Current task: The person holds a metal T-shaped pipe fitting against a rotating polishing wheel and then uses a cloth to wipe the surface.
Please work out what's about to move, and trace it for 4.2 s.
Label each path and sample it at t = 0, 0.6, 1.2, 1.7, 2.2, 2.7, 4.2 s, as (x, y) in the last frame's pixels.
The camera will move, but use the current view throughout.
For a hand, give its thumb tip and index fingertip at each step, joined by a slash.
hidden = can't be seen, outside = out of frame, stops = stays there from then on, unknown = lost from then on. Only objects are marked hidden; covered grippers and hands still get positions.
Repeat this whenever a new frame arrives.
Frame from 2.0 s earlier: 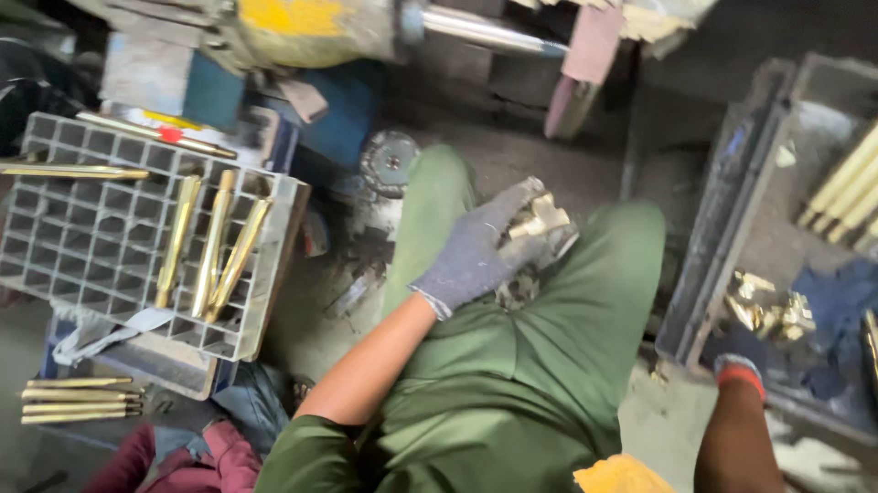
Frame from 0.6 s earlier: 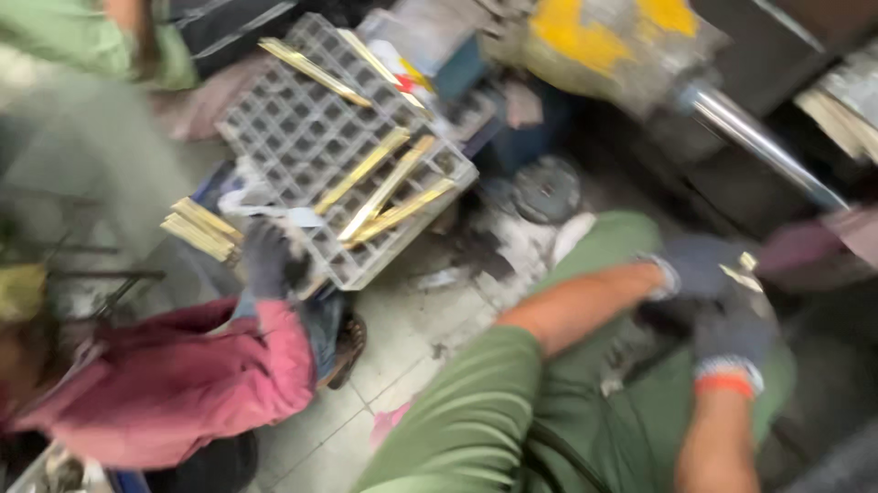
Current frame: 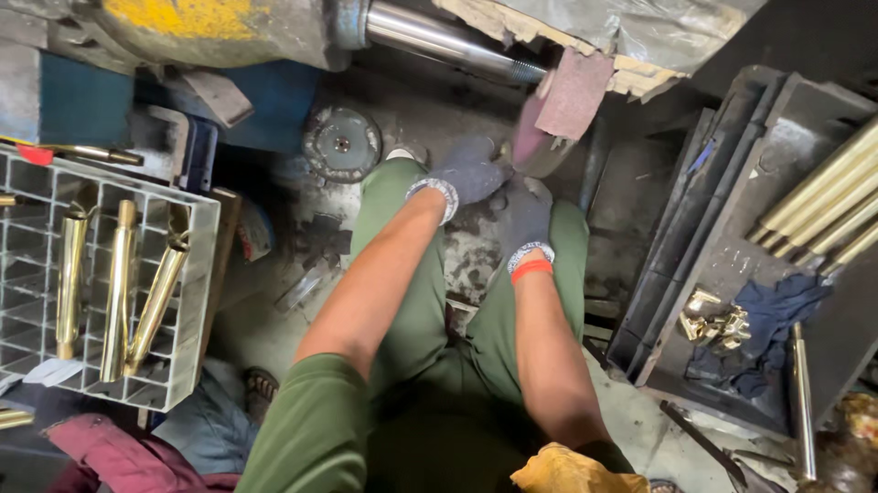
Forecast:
brass T-shaped pipe fitting: (530, 157) (518, 165) (514, 173) (532, 261) (532, 270) (535, 279) (548, 237)
left hand: (510, 162)/(507, 171) (513, 175)/(514, 161) (514, 176)/(509, 182) (515, 290)/(526, 224) (521, 308)/(518, 235) (520, 314)/(516, 236) (509, 227)/(529, 233)
right hand: (512, 168)/(503, 175) (520, 177)/(508, 173) (517, 177)/(507, 188) (541, 268)/(544, 243) (539, 270)/(538, 252) (539, 298)/(555, 246) (540, 248)/(569, 206)

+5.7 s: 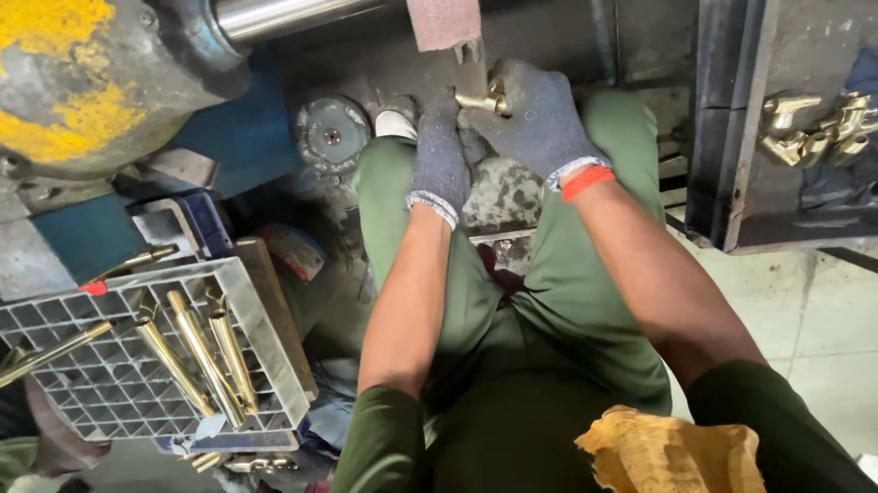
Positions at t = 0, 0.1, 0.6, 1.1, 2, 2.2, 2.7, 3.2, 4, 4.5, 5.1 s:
brass T-shaped pipe fitting: (487, 100) (486, 104) (507, 82) (500, 232) (522, 282) (519, 282) (533, 257) (489, 96) (476, 103) (472, 107) (521, 294)
left hand: (451, 94)/(470, 98) (450, 92)/(469, 96) (464, 78)/(481, 92) (449, 224)/(478, 206) (469, 273)/(491, 253) (466, 267)/(492, 254) (480, 259)/(500, 237) (455, 100)/(465, 115) (439, 97)/(453, 103) (454, 80)/(468, 113) (470, 260)/(499, 248)
right hand: (464, 119)/(490, 94) (460, 118)/(490, 96) (482, 102)/(508, 105) (493, 257)/(520, 203) (520, 329)/(539, 257) (526, 331)/(560, 226) (518, 279)/(550, 221) (496, 110)/(501, 49) (457, 118)/(470, 87) (475, 116)/(489, 125) (500, 321)/(543, 264)

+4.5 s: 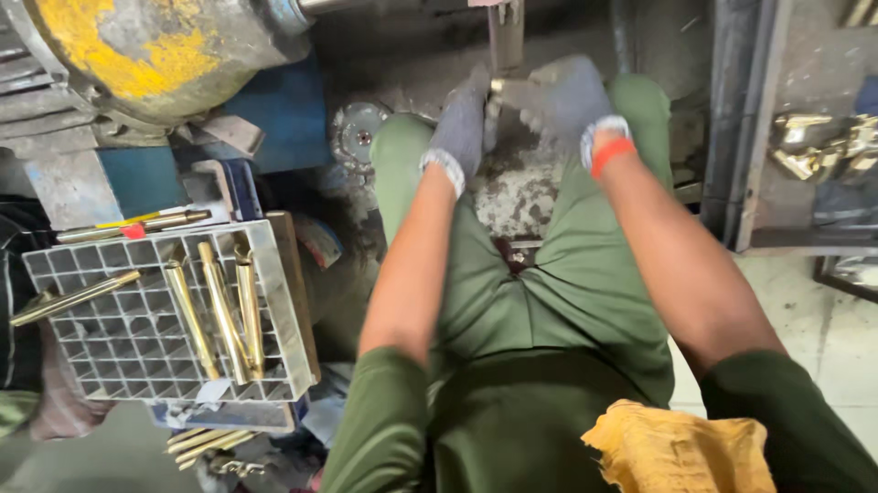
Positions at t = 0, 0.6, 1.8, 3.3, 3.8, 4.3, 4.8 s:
brass T-shaped pipe fitting: (497, 86) (546, 245) (565, 257) (507, 81) (509, 91) (509, 122) (531, 223)
left hand: (481, 61)/(493, 93) (499, 206)/(526, 199) (503, 218)/(529, 214) (470, 71)/(483, 88) (472, 76)/(489, 93) (474, 103)/(485, 130) (480, 200)/(500, 172)
right hand: (500, 94)/(512, 105) (523, 277)/(567, 219) (547, 289)/(589, 235) (496, 88)/(505, 76) (496, 97)/(493, 91) (506, 136)/(505, 131) (517, 257)/(550, 200)

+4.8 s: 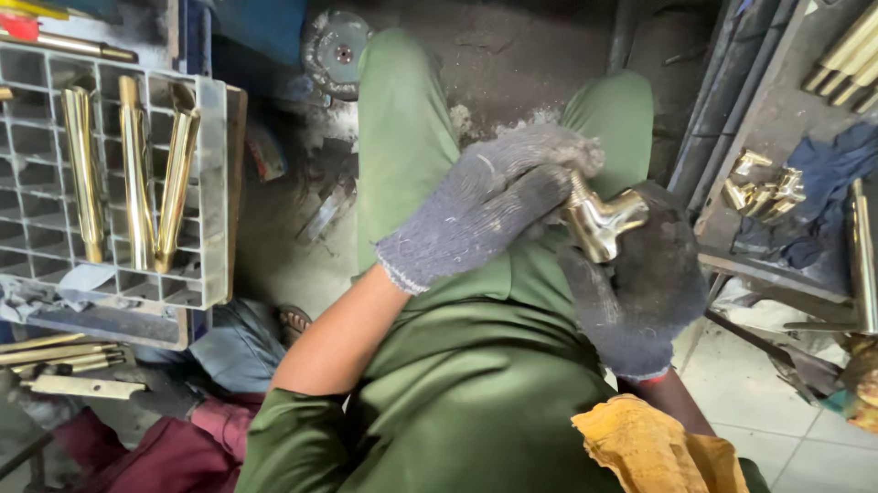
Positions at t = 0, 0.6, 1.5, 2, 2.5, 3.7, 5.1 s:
brass T-shaped pipe fitting: (599, 219) (612, 225) (611, 216) (594, 236) (580, 201) (559, 69) (586, 202)
left hand: (566, 181)/(591, 156) (583, 167)/(597, 175) (574, 253)/(575, 209) (570, 252)/(588, 189) (559, 211)/(570, 165) (544, 45)/(550, 68) (559, 192)/(584, 149)
right hand: (558, 251)/(618, 200) (586, 263)/(637, 209) (633, 238)/(618, 194) (591, 278)/(624, 193) (537, 248)/(586, 166) (549, 78)/(542, 88) (532, 255)/(619, 171)

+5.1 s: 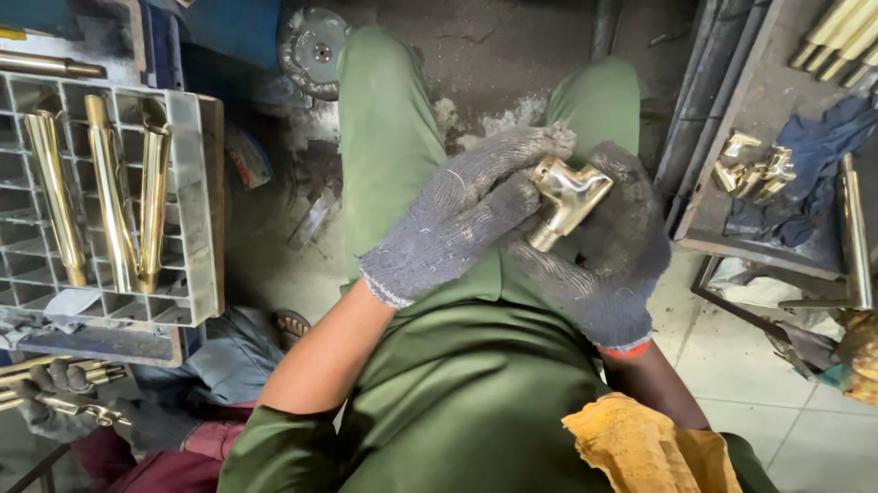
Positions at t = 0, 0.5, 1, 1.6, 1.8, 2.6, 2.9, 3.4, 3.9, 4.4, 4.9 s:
brass T-shaped pipe fitting: (568, 197) (582, 194) (587, 196) (566, 118) (554, 57) (542, 49) (543, 46) (549, 59) (594, 188) (603, 207) (605, 206)
left hand: (537, 189)/(562, 143) (542, 186)/(568, 142) (545, 184)/(573, 143) (531, 102)/(547, 112) (536, 45)/(538, 66) (520, 45)/(530, 53) (526, 46)/(532, 53) (537, 53)/(544, 72) (590, 125)/(611, 124) (579, 160)/(616, 141) (561, 171)/(604, 152)
right hand: (517, 253)/(601, 163) (524, 256)/(616, 162) (534, 259)/(631, 156) (538, 167)/(598, 80) (540, 102)/(584, 15) (554, 53)/(539, 30) (551, 63)/(546, 20) (570, 43)/(553, 46) (537, 232)/(637, 148) (529, 258)/(615, 183) (534, 251)/(652, 185)

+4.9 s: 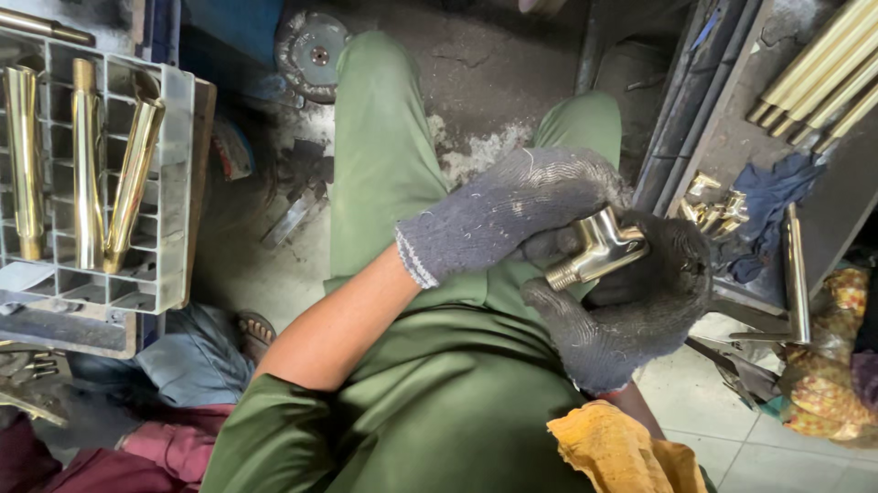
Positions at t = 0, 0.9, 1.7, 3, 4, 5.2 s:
brass T-shaped pipe fitting: (602, 249) (603, 206) (572, 226) (511, 59) (495, 39) (488, 186)
left hand: (561, 213)/(603, 199) (557, 213)/(577, 178) (531, 224)/(545, 199) (500, 70)/(494, 56) (476, 52)/(486, 57) (448, 209)/(448, 151)
right hand: (532, 288)/(647, 233) (594, 245)/(596, 225) (589, 252)/(621, 252) (549, 63)/(535, 61) (522, 54)/(514, 43) (524, 210)/(523, 192)

